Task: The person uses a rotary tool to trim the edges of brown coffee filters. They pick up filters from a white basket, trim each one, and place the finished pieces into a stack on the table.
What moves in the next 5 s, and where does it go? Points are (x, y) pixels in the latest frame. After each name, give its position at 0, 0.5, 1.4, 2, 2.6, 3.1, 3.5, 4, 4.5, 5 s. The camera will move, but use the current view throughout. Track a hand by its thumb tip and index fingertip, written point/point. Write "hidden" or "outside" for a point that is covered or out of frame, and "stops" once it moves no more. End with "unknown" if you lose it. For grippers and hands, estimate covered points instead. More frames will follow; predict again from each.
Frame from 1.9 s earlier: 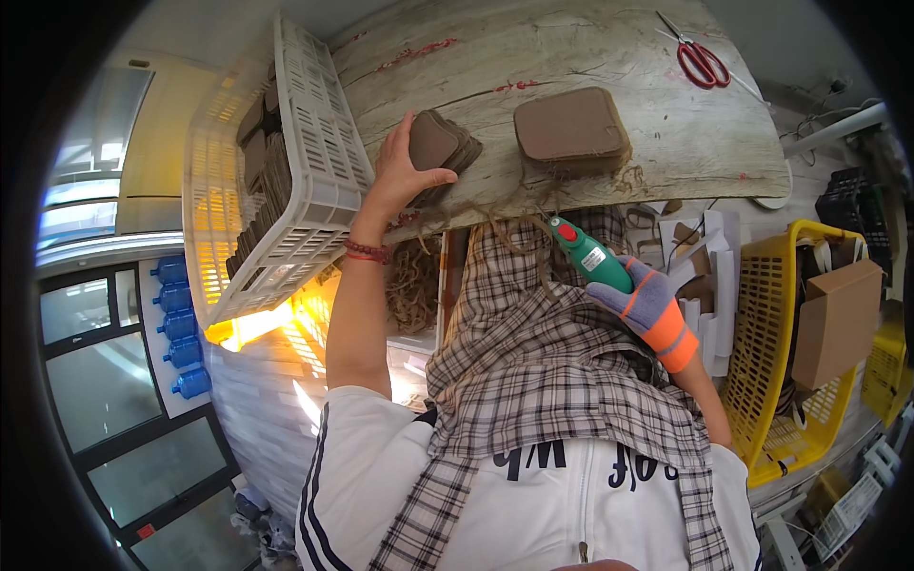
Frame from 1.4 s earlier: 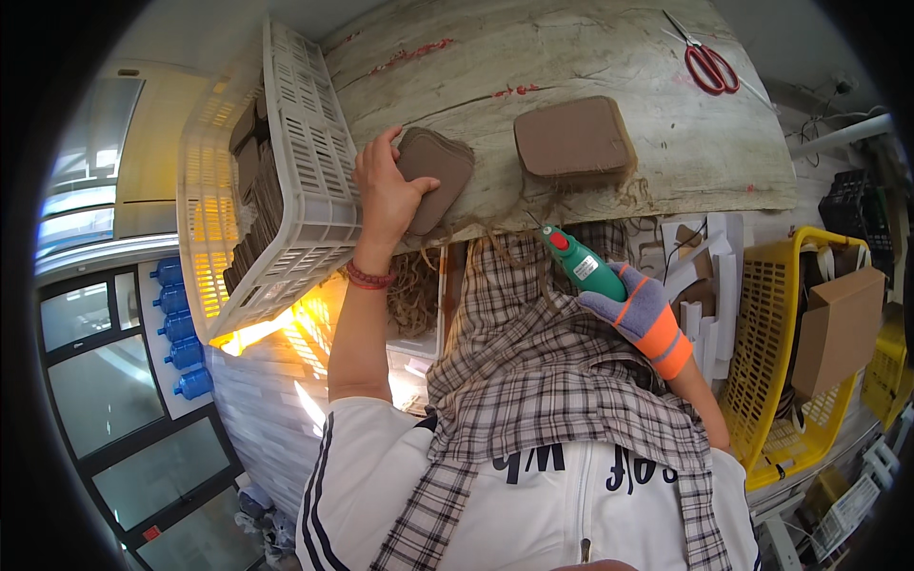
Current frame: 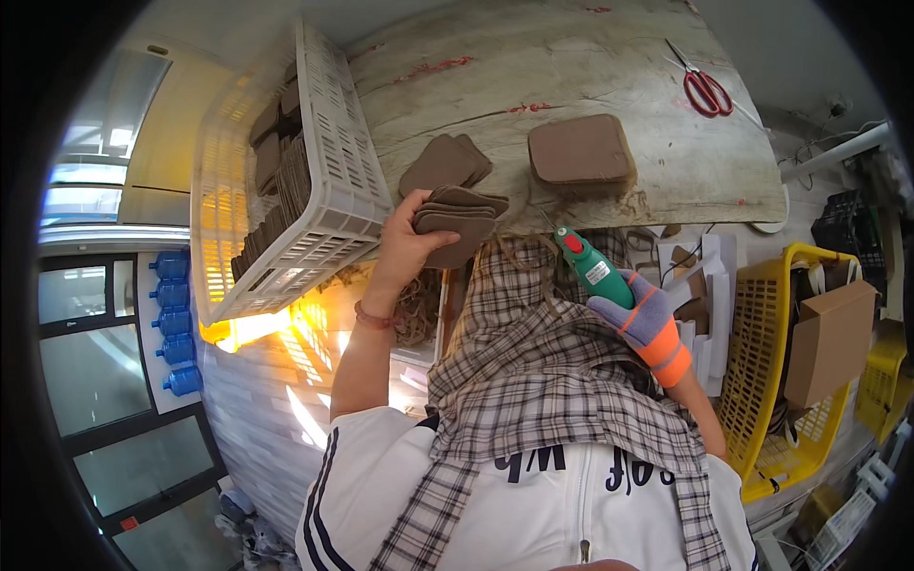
green rotary tool: (600, 274) (608, 291) (607, 307) (595, 306) (593, 315) (588, 316) (579, 316) (622, 301) (635, 300) (640, 285)
bunch of brown filters: (457, 226) (480, 249) (478, 257) (483, 264) (480, 258) (482, 261) (488, 271) (427, 167) (417, 168) (417, 168)
left hand: (458, 239)/(448, 200) (475, 262)/(469, 209) (472, 268)/(469, 228) (480, 275)/(483, 234) (473, 267)/(470, 224) (477, 274)/(477, 234) (480, 279)/(484, 237) (424, 151)/(416, 127) (554, 154)/(543, 117) (552, 156)/(537, 130)
right hand: (589, 306)/(605, 280) (597, 334)/(615, 286) (601, 348)/(620, 293) (591, 348)/(610, 293) (588, 358)/(604, 305) (584, 358)/(602, 307) (577, 356)/(593, 304) (613, 338)/(630, 302) (624, 331)/(643, 303) (629, 316)/(644, 293)

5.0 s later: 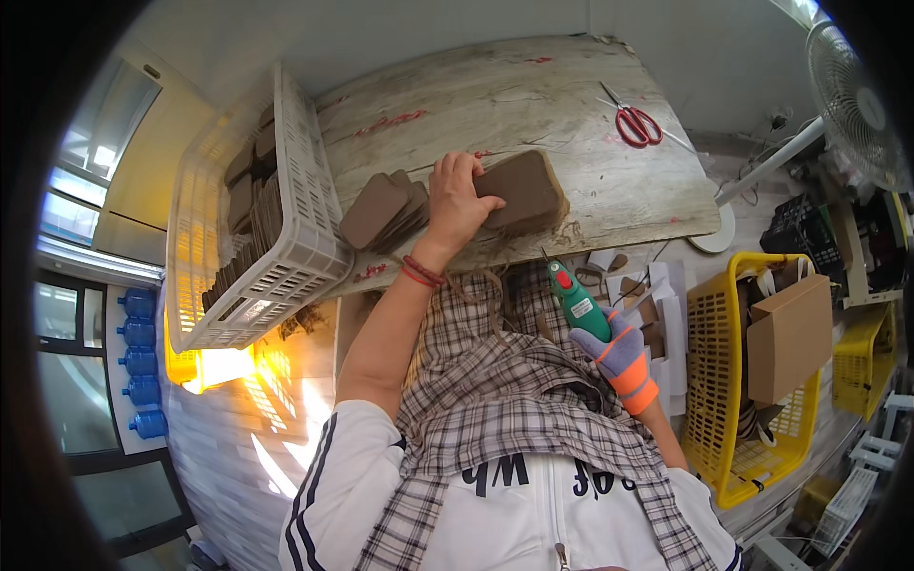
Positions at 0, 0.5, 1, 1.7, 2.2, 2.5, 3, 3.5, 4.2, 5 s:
green rotary tool: (581, 307) (586, 250) (594, 239) (606, 260) (578, 274) (576, 283) (565, 302) (543, 298) (579, 295) (586, 260)
brown filter: (516, 188) (479, 145) (509, 151) (497, 197) (486, 243) (470, 260) (456, 270) (472, 303) (379, 205) (379, 205)
brown filter: hidden hidden (459, 185) (459, 185) (459, 185) (459, 185) (459, 185) (459, 185) (459, 185) (456, 159)
left hand: (495, 197)/(480, 175) (480, 161)/(476, 146) (513, 168)/(502, 149) (488, 213)/(485, 185) (479, 254)/(484, 226) (460, 260)/(465, 243) (454, 257)/(451, 241) (475, 286)/(480, 265) (461, 176)/(454, 143) (472, 179)/(465, 162)
right hand: (573, 335)/(587, 314) (574, 271)/(582, 261) (579, 262)/(587, 252) (594, 287)/(599, 272) (569, 303)/(577, 285) (570, 312)/(576, 296) (563, 328)/(569, 312) (538, 324)/(546, 306) (574, 317)/(581, 307) (575, 282)/(582, 275)

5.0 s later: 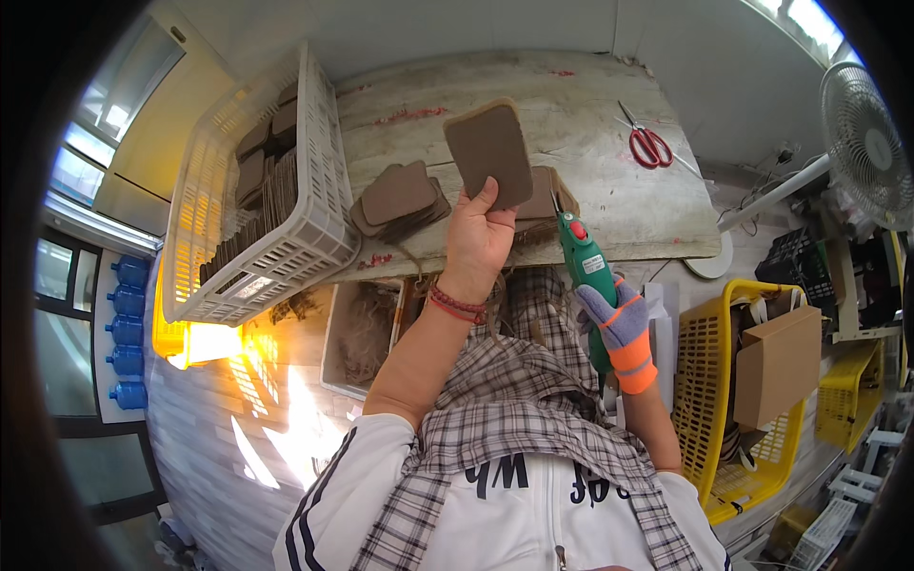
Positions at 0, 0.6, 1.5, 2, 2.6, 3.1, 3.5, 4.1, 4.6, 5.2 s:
green rotary tool: (591, 270) (604, 260) (595, 290) (584, 290) (558, 310) (544, 295) (584, 307) (590, 294) (592, 271) (609, 258)
brown filter: (488, 154) (538, 189) (509, 233) (492, 259) (468, 275) (447, 259) (395, 194) stops
brown filter: (537, 194) (537, 194) (537, 194) (537, 194) (537, 194) (537, 194) (537, 194) (500, 174) (519, 175) (542, 213)
left hand: (489, 179)/(483, 162) (537, 211)/(528, 185) (489, 243)/(499, 218) (474, 260)/(482, 243) (467, 263)/(466, 250) (435, 238)/(438, 217) (452, 180)/(443, 143) (485, 191)/(474, 184) (522, 195)/(513, 177) (537, 234)/(532, 205)
right hand: (580, 290)/(585, 284) (591, 277)/(596, 270) (587, 315)/(596, 297) (577, 314)/(580, 303) (552, 332)/(558, 319) (537, 318)/(543, 304) (577, 326)/(582, 318) (581, 313)/(587, 308) (579, 289)/(586, 283) (598, 275)/(603, 273)

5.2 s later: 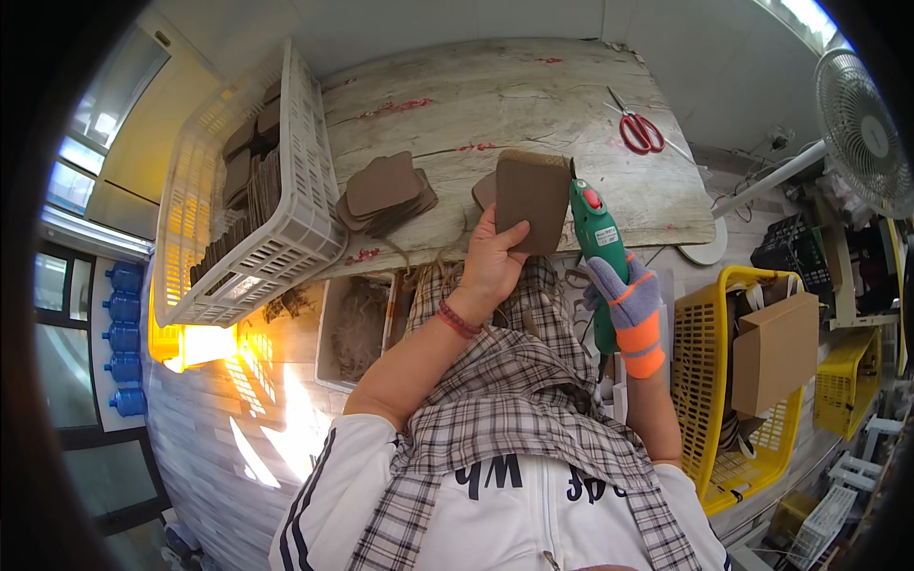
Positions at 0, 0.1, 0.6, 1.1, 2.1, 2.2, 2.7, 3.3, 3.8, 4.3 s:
green rotary tool: (601, 246) (604, 253) (578, 282) (565, 285) (530, 283) (529, 282) (578, 288) (586, 289) (583, 259) (589, 248)
brown filter: (531, 201) (524, 202) (487, 231) (463, 252) (467, 285) (467, 285) (379, 183) stops
brown filter: (486, 191) (486, 191) (486, 191) (486, 191) (486, 191) (486, 191) (486, 191) (525, 187) (485, 148) (515, 166)
left hand: (527, 223)/(521, 194) (513, 223)/(509, 193) (471, 242)/(481, 216) (447, 244)/(447, 223) (467, 269)/(477, 242) (466, 267)/(477, 239) (374, 179)/(361, 155) (504, 195)/(489, 175) (486, 167)/(480, 153) (518, 184)/(509, 164)
right hand: (590, 263)/(595, 261) (592, 272)/(597, 270) (570, 306)/(578, 289) (559, 309)/(566, 299) (527, 307)/(533, 297) (525, 306)/(531, 295) (571, 308)/(576, 304) (580, 307)/(585, 306) (571, 279)/(578, 272) (576, 264)/(582, 261)

